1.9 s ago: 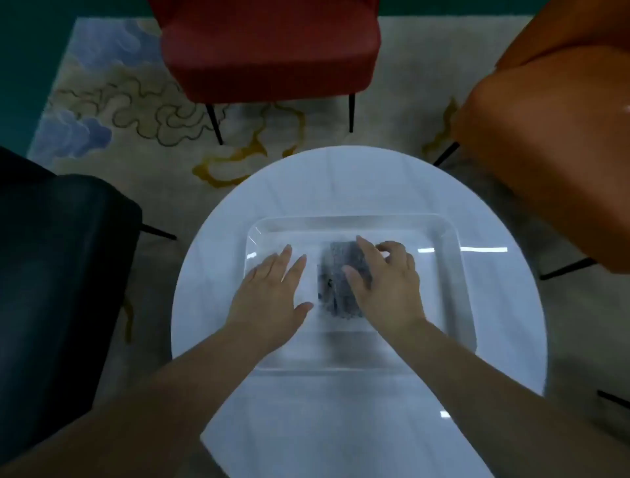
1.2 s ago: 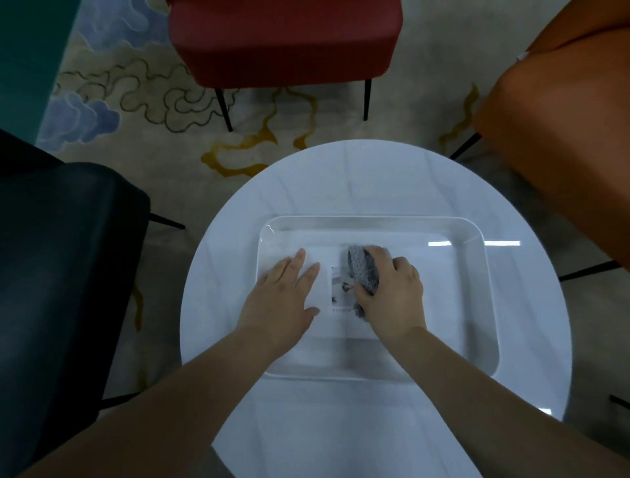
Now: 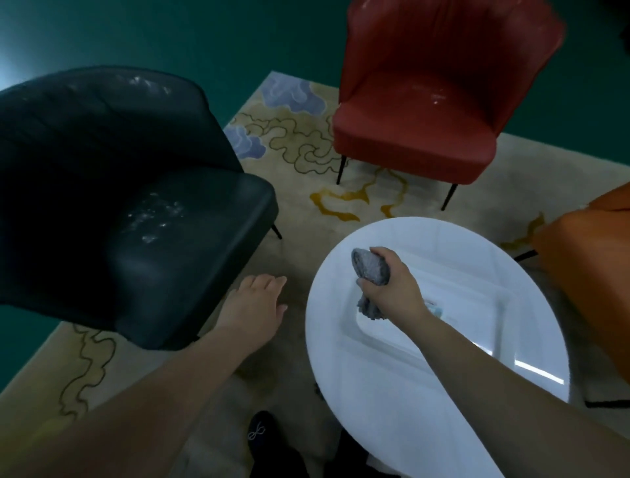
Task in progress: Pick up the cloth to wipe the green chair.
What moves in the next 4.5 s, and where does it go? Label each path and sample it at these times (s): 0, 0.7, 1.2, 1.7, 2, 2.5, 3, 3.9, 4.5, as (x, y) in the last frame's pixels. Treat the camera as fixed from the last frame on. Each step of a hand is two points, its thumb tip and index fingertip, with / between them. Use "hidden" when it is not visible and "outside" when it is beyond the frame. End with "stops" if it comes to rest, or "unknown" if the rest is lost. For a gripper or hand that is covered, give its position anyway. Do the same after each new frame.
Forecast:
gray cloth: (371, 275) (196, 254) (138, 191) (132, 180) (133, 196) (130, 228) (135, 237) (141, 217) (118, 230)
left hand: (288, 299)/(284, 267) (108, 298)/(96, 271) (78, 254)/(58, 240) (91, 238)/(71, 225) (110, 246)/(91, 234) (127, 250)/(110, 242) (129, 252)/(115, 246) (131, 252)/(115, 244) (126, 248)/(104, 245)
right hand: (359, 277)/(369, 249) (185, 250)/(203, 227) (131, 197)/(138, 176) (127, 186)/(132, 170) (131, 203)/(131, 187) (131, 236)/(126, 223) (142, 243)/(134, 233) (148, 223)/(141, 215) (126, 236)/(116, 229)

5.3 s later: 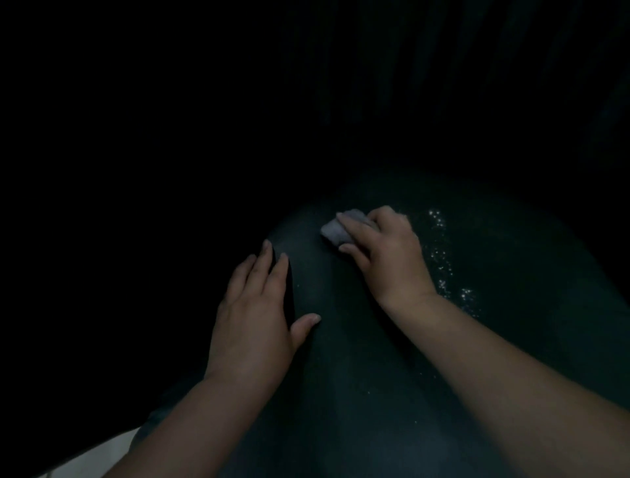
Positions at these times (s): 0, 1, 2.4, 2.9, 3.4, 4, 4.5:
gray cloth: (346, 228) (387, 221) (423, 304) (444, 296) (517, 314) (403, 377) (365, 399)
left hand: (320, 311)/(280, 246) (341, 309)/(298, 232) (373, 341)/(356, 263) (369, 345)/(354, 270) (353, 348)/(340, 278) (292, 357)/(290, 303) (266, 395)/(268, 329)
right hand: (344, 245)/(341, 214) (386, 232)/(391, 203) (409, 315)/(421, 298) (436, 306)/(450, 290) (504, 322)/(513, 294) (385, 392)/(393, 356) (354, 416)/(364, 374)

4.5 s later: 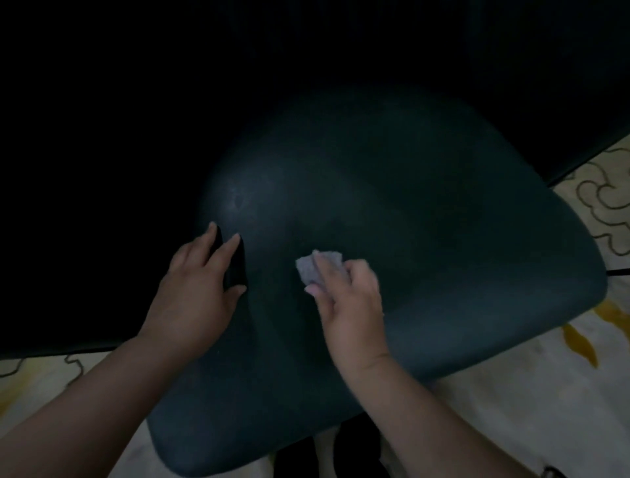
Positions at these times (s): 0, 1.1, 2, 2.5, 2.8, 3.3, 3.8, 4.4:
gray cloth: (320, 268) (254, 258) (220, 317) (217, 229) (257, 160) (295, 167) outside outside
left hand: (241, 288)/(231, 234) (168, 334)/(172, 280) (170, 340)/(173, 286) (177, 302)/(182, 248) (191, 283)/(194, 230) (172, 259)/(165, 194) unknown
right hand: (313, 282)/(316, 250) (251, 277)/(243, 246) (231, 335)/(204, 314) (219, 248)/(201, 227) (254, 171)/(245, 149) (283, 165)/(278, 136) outside outside

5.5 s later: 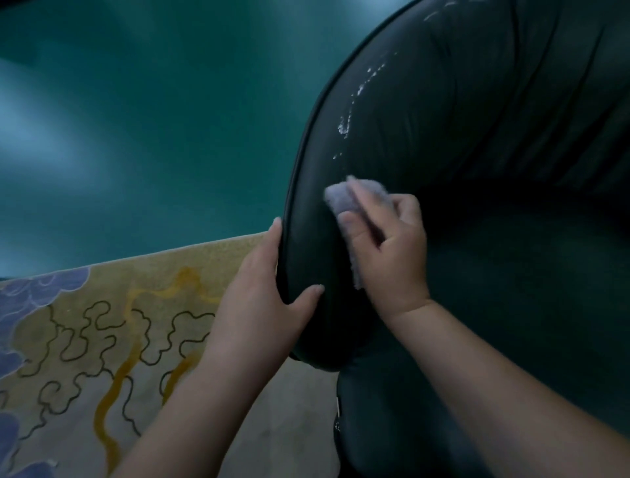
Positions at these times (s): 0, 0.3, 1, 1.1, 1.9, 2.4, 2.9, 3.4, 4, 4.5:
gray cloth: (355, 207) (366, 200) (362, 158) (378, 146) (352, 113) (378, 109) (391, 51) (402, 25) (418, 92) (410, 100)
left hand: (323, 290)/(282, 210) (328, 278)/(297, 204) (336, 230)/(307, 159) (340, 223)/(309, 152) (357, 189)/(318, 120) (362, 182)/(320, 113) (381, 144)/(339, 72) (388, 135)/(341, 72) (386, 135)/(337, 74) (382, 136)/(335, 75)
right hand: (344, 210)/(351, 177) (355, 201)/(361, 172) (348, 171)/(352, 143) (363, 149)/(370, 122) (340, 125)/(339, 99) (362, 119)/(365, 92) (378, 62)/(384, 29) (388, 34)/(393, 9) (403, 108)/(406, 79) (394, 107)/(400, 74)

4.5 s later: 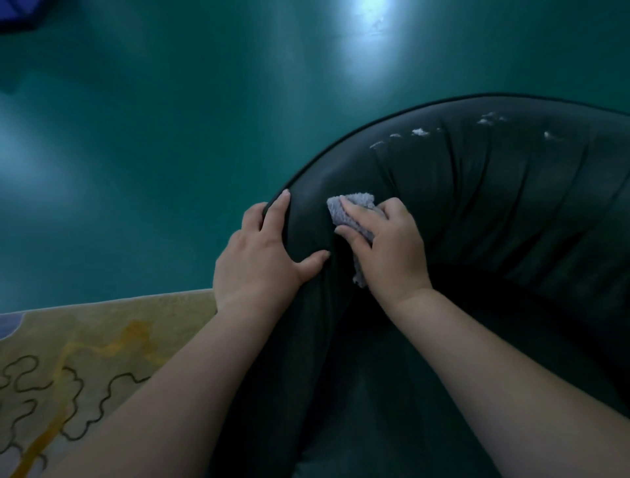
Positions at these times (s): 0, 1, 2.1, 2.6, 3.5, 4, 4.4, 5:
gray cloth: (354, 219) (403, 136) (500, 115) (529, 104) (518, 130) (541, 146) (555, 152) (581, 132)
left hand: (326, 252)/(283, 189) (331, 251)/(283, 186) (402, 202)/(384, 131) (409, 193)/(394, 126) (530, 151)/(519, 99) (518, 173)/(531, 136) (548, 179)/(557, 147) (607, 135)/(583, 116)
right hand: (339, 225)/(346, 194) (390, 143)/(393, 117) (489, 129)/(495, 100) (520, 111)/(527, 85) (559, 165)/(569, 94) (580, 175)/(626, 105) stops

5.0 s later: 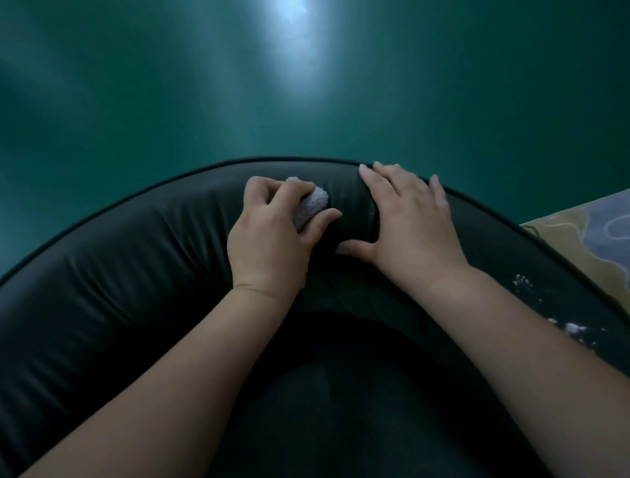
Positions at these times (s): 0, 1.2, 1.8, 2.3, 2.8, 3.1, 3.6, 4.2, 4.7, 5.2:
gray cloth: (308, 204) (349, 230) (386, 225) (383, 254) (401, 203) (412, 252) (406, 196) (453, 291) (467, 309) (472, 308)
left hand: (331, 207)/(310, 184) (356, 236)/(357, 221) (390, 246)/(397, 229) (388, 260)/(394, 241) (412, 211)/(411, 190) (420, 249)/(420, 232) (415, 206)/(418, 182) (462, 301)/(466, 283) (476, 312)/(477, 295) (471, 314)/(473, 282)
right hand: (334, 245)/(364, 161) (397, 281)/(449, 184) (398, 283)/(446, 187) (511, 235)/(498, 217) (506, 243)/(494, 222) (509, 243)/(496, 211) (507, 241)/(490, 206) stops

